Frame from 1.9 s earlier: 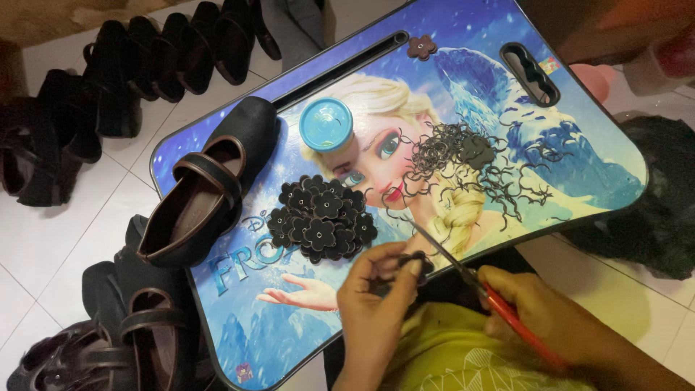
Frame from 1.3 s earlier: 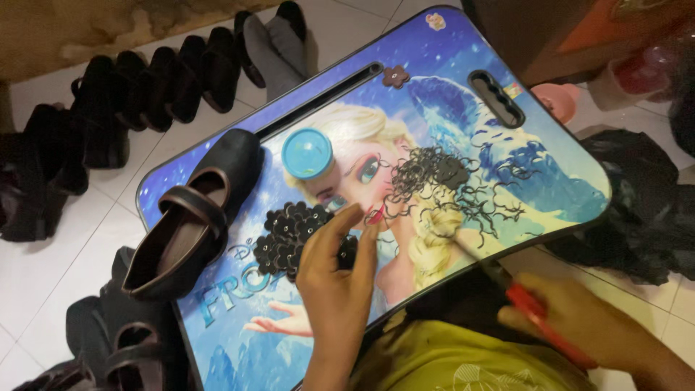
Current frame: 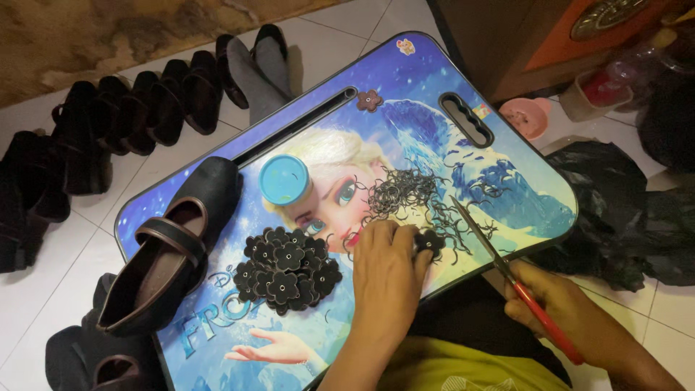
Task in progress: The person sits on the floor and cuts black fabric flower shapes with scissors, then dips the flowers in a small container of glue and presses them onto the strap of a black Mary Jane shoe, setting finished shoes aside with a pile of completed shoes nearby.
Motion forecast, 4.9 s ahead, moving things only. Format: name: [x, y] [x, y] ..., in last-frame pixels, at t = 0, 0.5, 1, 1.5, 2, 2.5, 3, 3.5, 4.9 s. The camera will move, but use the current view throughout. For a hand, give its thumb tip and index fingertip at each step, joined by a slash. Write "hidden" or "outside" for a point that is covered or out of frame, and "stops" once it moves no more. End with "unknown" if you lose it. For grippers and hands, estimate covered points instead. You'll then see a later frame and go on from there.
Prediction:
red-handled scissors: [508, 276] [480, 296] [485, 286] [467, 293] [464, 300] [449, 300] stops
black fabric flower: [429, 242] [393, 265] [412, 254] [411, 264] [418, 275] [408, 277] [411, 276] [414, 278] [406, 282]
left hand: [427, 252]/[416, 232] [407, 265]/[402, 259] [412, 267]/[397, 233] [416, 272]/[394, 243] [415, 275]/[416, 267] [403, 274]/[405, 261] [407, 276]/[408, 261] [411, 278]/[412, 265] [401, 280]/[401, 258]
right hand: [499, 309]/[501, 292] [476, 333]/[485, 316] [498, 332]/[484, 307] [477, 338]/[463, 311] [476, 349]/[455, 318] [456, 343]/[443, 315] [457, 338]/[444, 312] [453, 345]/[440, 313] [461, 342]/[460, 324]

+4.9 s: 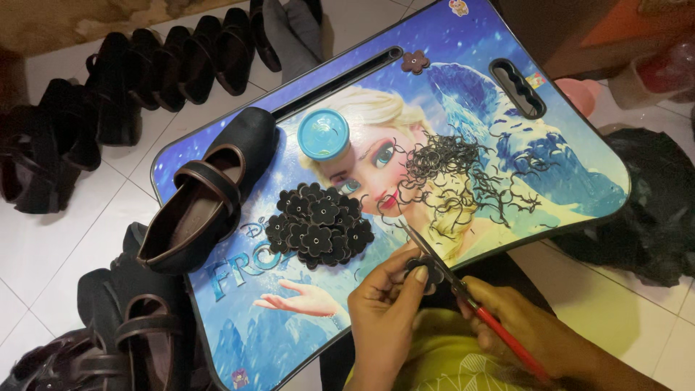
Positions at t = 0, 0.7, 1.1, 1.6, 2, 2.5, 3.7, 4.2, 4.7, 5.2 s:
black fabric flower: [425, 274] [410, 269] [405, 268] [402, 263] [413, 268] [414, 270] [412, 264] [429, 270] [433, 268] [427, 272]
left hand: [419, 272]/[420, 250] [408, 270]/[404, 249] [404, 269]/[398, 248] [409, 268]/[385, 233] [422, 276]/[394, 237] [425, 278]/[395, 236] [409, 269]/[380, 232] [429, 274]/[406, 237] [431, 272]/[419, 252] [424, 274]/[420, 254]
right hand: [477, 338]/[474, 320] [472, 343]/[474, 319] [475, 342]/[477, 320] [470, 342]/[466, 322] [467, 339]/[460, 314] [469, 344]/[465, 317] [478, 348]/[472, 319] [465, 334]/[458, 313] [462, 330]/[460, 310] [467, 335]/[464, 309]

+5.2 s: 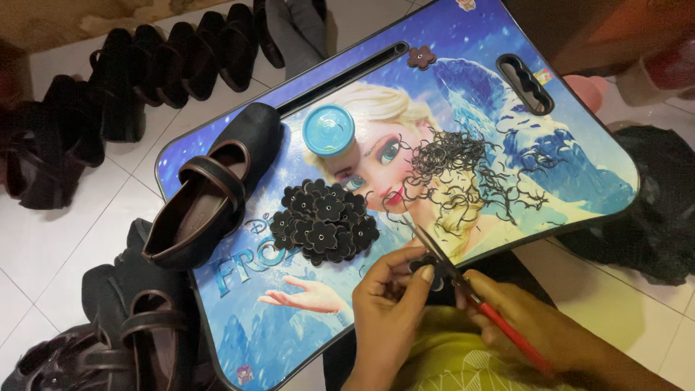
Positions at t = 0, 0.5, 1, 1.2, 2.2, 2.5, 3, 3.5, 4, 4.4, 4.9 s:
black fabric flower: [429, 272] [432, 276] [433, 275] [433, 276] [420, 272] [411, 269] [405, 265] [415, 268] stops
left hand: [427, 274]/[423, 254] [431, 278]/[423, 257] [432, 279]/[424, 257] [432, 279]/[424, 256] [415, 275]/[405, 250] [407, 272]/[396, 248] [410, 265]/[401, 237] [422, 278]/[396, 237] stops
right hand: [469, 335]/[467, 309] [472, 344]/[465, 311] [474, 340]/[474, 316] [475, 343]/[477, 316] [483, 348]/[486, 317] [488, 344]/[490, 318] [480, 335]/[472, 314] [482, 344]/[467, 313] [483, 344]/[478, 314] [487, 342]/[488, 317] [493, 346]/[496, 321]

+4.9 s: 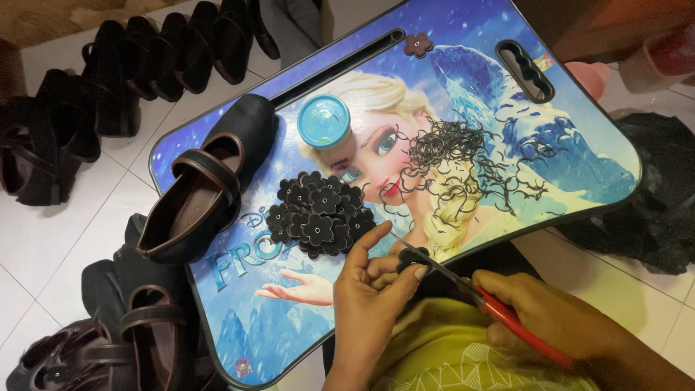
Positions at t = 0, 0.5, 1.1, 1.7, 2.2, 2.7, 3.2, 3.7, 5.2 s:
black fabric flower: [413, 261] [416, 260] [429, 270] [434, 269] [435, 268] [433, 270] [431, 272] [431, 272] [415, 270]
left hand: [420, 272]/[390, 228] [409, 260]/[407, 241] [427, 270]/[420, 256] [433, 271]/[423, 259] [434, 271]/[425, 258] [430, 271]/[423, 259] [428, 270]/[422, 255] [426, 271]/[421, 255] [403, 262]/[395, 246]
right hand: [491, 338]/[494, 313] [479, 327]/[466, 305] [474, 334]/[467, 309] [476, 337]/[467, 310] [468, 337]/[472, 308] [473, 338]/[475, 309] [475, 339]/[464, 303] [470, 339]/[474, 307] [486, 346]/[492, 316]

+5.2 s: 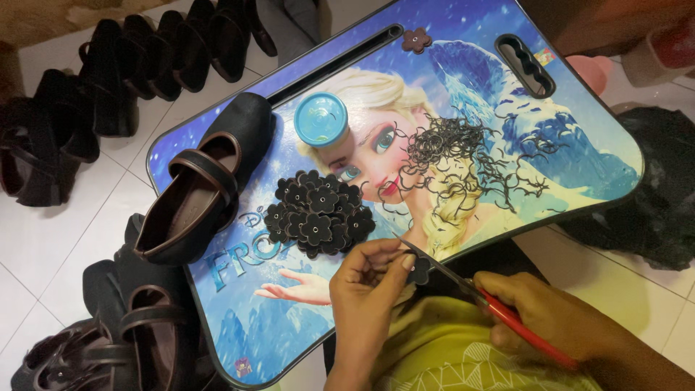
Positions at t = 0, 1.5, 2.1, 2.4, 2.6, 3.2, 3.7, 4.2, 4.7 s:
red-handled scissors: [478, 295] [469, 283] [471, 284] [472, 286] [472, 286] [467, 285] [464, 282] [466, 280] [471, 284]
black fabric flower: [418, 268] [422, 254] [420, 253] [419, 252] [418, 253] [424, 259] [438, 262] stops
left hand: [406, 260]/[397, 245] [429, 260]/[418, 245] [427, 262]/[415, 241] [423, 261]/[412, 239] [422, 260]/[411, 241] [425, 262]/[412, 240] [441, 266]/[432, 251] [437, 266]/[427, 252] [436, 270]/[430, 252]
right hand: [491, 344]/[496, 314] [475, 324]/[463, 295] [477, 332]/[477, 300] [484, 334]/[484, 304] [486, 332]/[486, 305] [474, 324]/[468, 300] [476, 323]/[461, 299] [469, 322]/[464, 298] [484, 333]/[465, 296]

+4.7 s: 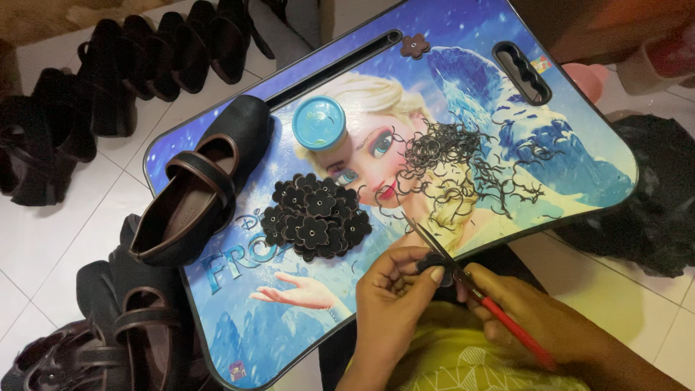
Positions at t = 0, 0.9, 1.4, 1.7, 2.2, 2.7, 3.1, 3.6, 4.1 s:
black fabric flower: [437, 269] [433, 272] [424, 271] [418, 269] [409, 260] [419, 265] [421, 266] [417, 262] [415, 258]
left hand: [436, 272]/[429, 254] [434, 276]/[426, 257] [419, 272]/[413, 252] [415, 270]/[407, 250] [409, 263]/[393, 236] [425, 270]/[405, 239] [426, 272]/[406, 240] [421, 269]/[400, 238] [414, 265]/[394, 239]
right hand: [483, 336]/[464, 298] [481, 337]/[481, 306] [489, 336]/[485, 307] [491, 337]/[491, 312] [484, 332]/[491, 321] [481, 333]/[463, 304] [483, 333]/[466, 304] [483, 334]/[478, 307] [483, 337]/[484, 310]

